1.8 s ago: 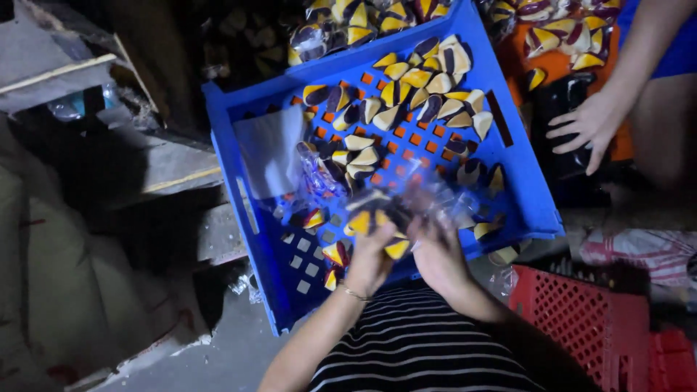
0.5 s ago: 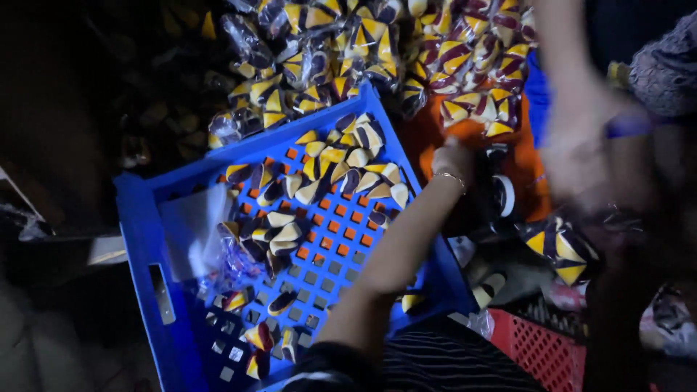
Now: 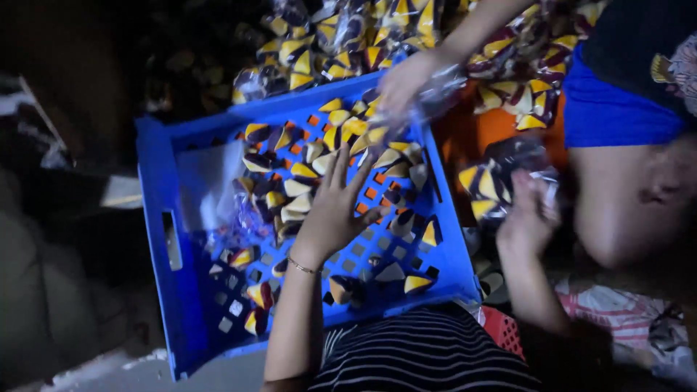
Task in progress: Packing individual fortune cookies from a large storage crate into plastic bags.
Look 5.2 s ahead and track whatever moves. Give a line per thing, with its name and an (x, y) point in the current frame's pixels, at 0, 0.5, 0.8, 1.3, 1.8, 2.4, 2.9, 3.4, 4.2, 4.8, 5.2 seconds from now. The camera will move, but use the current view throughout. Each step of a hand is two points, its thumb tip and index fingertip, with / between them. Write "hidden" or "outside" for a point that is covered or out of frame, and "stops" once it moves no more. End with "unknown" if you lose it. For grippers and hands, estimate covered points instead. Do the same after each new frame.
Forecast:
clear plastic cookie bag: (503, 183) (493, 172) hidden hidden hidden hidden hidden hidden hidden hidden hidden
clear plastic cookie bag: (427, 96) (400, 127) (386, 253) (277, 269) (266, 292) (305, 383) (302, 365) (244, 346) (250, 350) (218, 349) (226, 361)
yellow and purple cookie: hidden hidden hidden hidden hidden (325, 266) (323, 268) (294, 304) (229, 383) (225, 384) outside
cream and purple cookie: hidden hidden hidden hidden (292, 248) (292, 248) (292, 248) (273, 251) hidden hidden hidden
left hand: (384, 209)/(367, 151) (384, 157)/(381, 126) (371, 250)/(382, 243) (275, 270)/(263, 244) (250, 297)/(242, 247) outside (266, 366)/(282, 353) (218, 339)/(236, 316) (251, 333)/(261, 327) (221, 341)/(225, 342) (228, 356)/(232, 357)
right hand: (525, 183)/(533, 185) (511, 179)/(533, 163) (376, 256)/(409, 213) (292, 258)/(303, 242) (292, 299)/(301, 263) (341, 345)/(328, 337) (320, 276)/(323, 267) (309, 232)/(306, 219) (257, 380)/(248, 370) (295, 248)/(291, 242) (321, 190)/(309, 168)

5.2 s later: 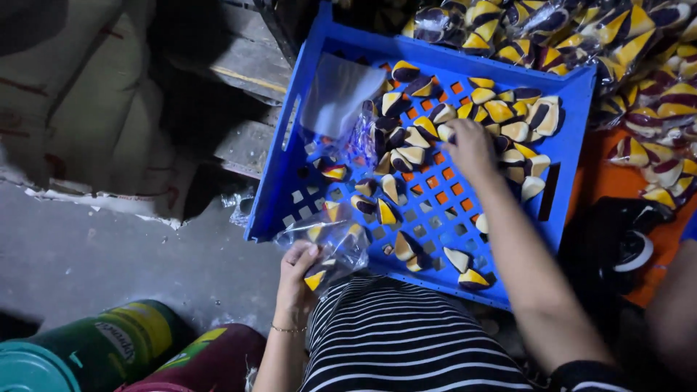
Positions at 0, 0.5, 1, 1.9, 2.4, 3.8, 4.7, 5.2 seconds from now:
clear plastic cookie bag: (325, 248) (300, 213) (320, 234) (320, 204) (337, 238) (395, 216) (605, 227) hidden
yellow and purple cookie: (315, 280) (292, 246) (303, 258) (303, 237) (326, 271) (388, 242) hidden hidden
yellow, cream and purple cookie: (448, 133) (396, 185) (325, 221) (292, 204) (310, 240) (373, 207) hidden hidden
yellow and purple cookie: hidden hidden hidden hidden hidden hidden (391, 218) (374, 211)
left hand: (315, 246)/(315, 250) (298, 218)/(296, 215) (331, 243)/(335, 226) (324, 215)/(316, 196) (341, 243)/(331, 225) (406, 218)/(407, 194) (411, 253)/(411, 252) (301, 239)/(309, 235)
right hand: (439, 155)/(444, 130) (392, 186)/(403, 171) (328, 236)/(331, 218) (452, 189)/(457, 183) (466, 157)/(471, 138) (424, 219)/(469, 207) (421, 254)/(427, 234) (373, 243)/(370, 245)

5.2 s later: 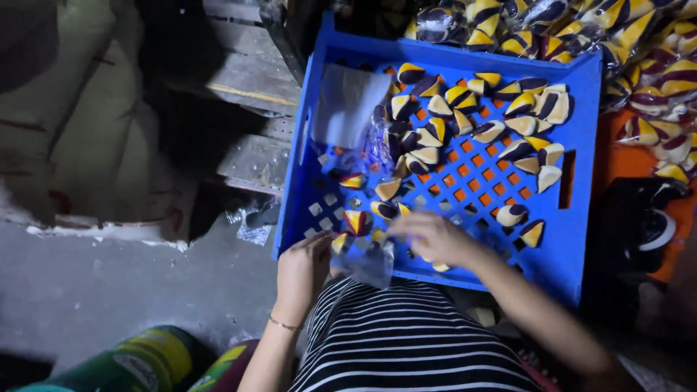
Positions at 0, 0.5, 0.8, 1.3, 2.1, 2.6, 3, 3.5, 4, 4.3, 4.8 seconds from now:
clear plastic cookie bag: (363, 259) (350, 243) (358, 231) (455, 239) (376, 240) (347, 223) (345, 226) (347, 226) (374, 227) (367, 224) (331, 223)
yellow and purple cookie: (403, 211) (381, 192) (377, 210) (424, 262) (361, 269) (334, 249) (341, 247) (338, 253) (368, 255) (359, 251) (313, 248)
yellow, cream and purple cookie: (488, 132) (488, 132) (488, 132) (488, 132) (479, 141) (439, 182) (330, 212) (321, 221) (345, 222) (338, 218) (301, 211)
left hand: (332, 247)/(339, 242) (331, 238)/(346, 223) (371, 226)/(379, 218) (443, 213)/(445, 215) (359, 234)/(357, 238) (346, 214)/(344, 212) (359, 225)/(350, 210) (351, 226)/(347, 216) (373, 227)/(367, 217) (364, 220)/(362, 212) (329, 218)/(331, 209)
right hand: (403, 244)/(401, 246) (386, 199)/(376, 181) (386, 216)/(386, 201) (429, 268)/(427, 255) (485, 147)/(476, 131) (438, 189)/(448, 173) (380, 209)/(377, 193) (464, 195)/(454, 189) (505, 173)/(510, 170) (454, 188)/(456, 178) (451, 192)/(449, 182)

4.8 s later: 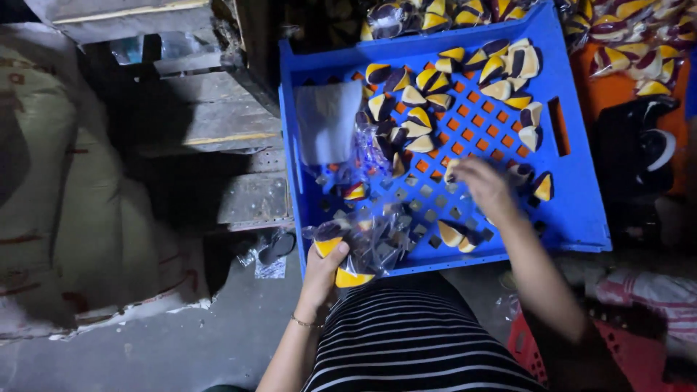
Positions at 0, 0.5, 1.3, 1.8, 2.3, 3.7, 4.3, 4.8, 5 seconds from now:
clear plastic cookie bag: (359, 246) (395, 237) (461, 202) (563, 128) (620, 127) hidden hidden hidden hidden
clear plastic cookie bag: hidden hidden hidden hidden (335, 129) (425, 254) (413, 235) (421, 226) (428, 226)
yellow and purple cookie: (353, 278) (400, 265) (471, 231) hidden hidden hidden hidden hidden hidden
yellow, cream and purple cookie: (327, 244) (382, 232) (430, 205) hidden hidden hidden hidden hidden hidden
yellow and purple cookie: hidden hidden hidden hidden hidden (453, 106) (415, 186) (395, 216) (386, 229)
left hand: (357, 243)/(354, 232) (406, 233)/(383, 216) (453, 199)/(446, 187) (424, 166)/(404, 149) (329, 116)/(329, 123) (388, 265)/(402, 252) (407, 228)/(410, 219) (410, 249)/(412, 235) (418, 230)/(408, 198)
right hand: (457, 177)/(452, 168) (419, 230)/(419, 199) (489, 215)/(502, 206) (583, 121)/(599, 108) (628, 121)/(647, 96) (429, 117)/(437, 107) (414, 202)/(410, 178) (428, 223)/(423, 221) (423, 230)/(416, 217)

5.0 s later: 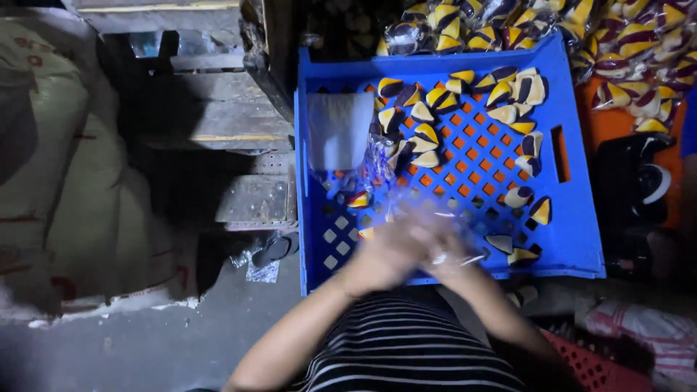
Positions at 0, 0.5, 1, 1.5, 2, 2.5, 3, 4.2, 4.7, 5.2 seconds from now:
clear plastic cookie bag: (433, 234) (369, 245) (365, 245) (371, 246) (387, 242) (359, 239) (382, 239) (391, 236) (412, 204) (616, 149)
yellow and purple cookie: (390, 235) (364, 269) (365, 279) (375, 279) (377, 267) (348, 267) (373, 269) (400, 263) (422, 234) hidden
yellow, cream and purple cookie: (503, 113) (503, 113) (503, 113) (483, 157) (402, 229) (329, 227) (354, 234) (375, 228) (393, 199) hidden
cream and purple cookie: hidden hidden hidden hidden (427, 154) (428, 150) (443, 187) hidden hidden hidden
left hand: (424, 237)/(416, 205) (371, 242)/(371, 241) (359, 245)/(354, 251) (365, 242)/(365, 247) (390, 237)/(379, 227) (355, 231)/(348, 220) (377, 234)/(368, 227) (406, 238)/(386, 219) (415, 201)/(404, 176) (333, 150)/(331, 156)
right hand: (427, 238)/(421, 225) (391, 249)/(387, 240) (448, 179)/(447, 168) (465, 163)/(483, 148) (405, 238)/(408, 218) (432, 159)/(430, 150) (444, 195)/(442, 189) (411, 236)/(410, 210) (449, 202)/(475, 173) (633, 144)/(641, 144)

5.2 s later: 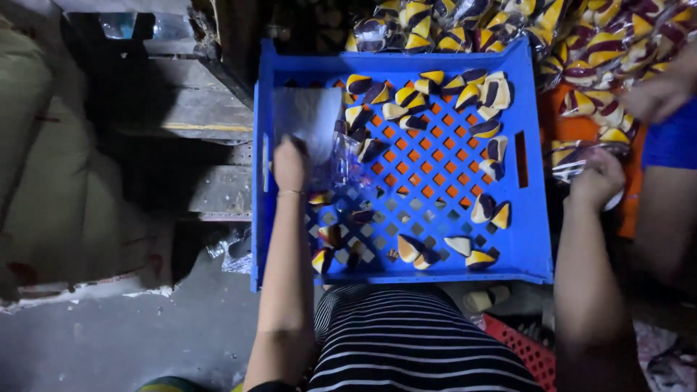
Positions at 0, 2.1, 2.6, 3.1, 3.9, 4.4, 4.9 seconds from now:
clear plastic cookie bag: (307, 128) (423, 206) (347, 227) (288, 236) (321, 223) (320, 219) (323, 251)
yellow and purple cookie: hidden hidden (334, 257) (280, 275) (314, 253) (314, 245) (319, 281)
yellow and purple cookie: hidden (377, 86) (377, 86) (342, 98) (281, 195) (276, 212) (275, 257)
yellow and purple cookie: hidden (408, 98) (408, 98) (408, 98) (408, 98) (408, 98) (435, 111)
left hand: (301, 145)/(300, 151) (406, 201)/(406, 175) (338, 230)/(334, 231) (275, 248)/(273, 250) (322, 227)/(322, 201) (324, 208)/(319, 205) (327, 246)/(318, 232)
right hand: (596, 156)/(602, 156) (394, 229)/(391, 221) (367, 218)/(355, 205) (344, 100)/(351, 93) (324, 220)/(309, 205) (377, 149)/(384, 135) (443, 120)/(427, 109)

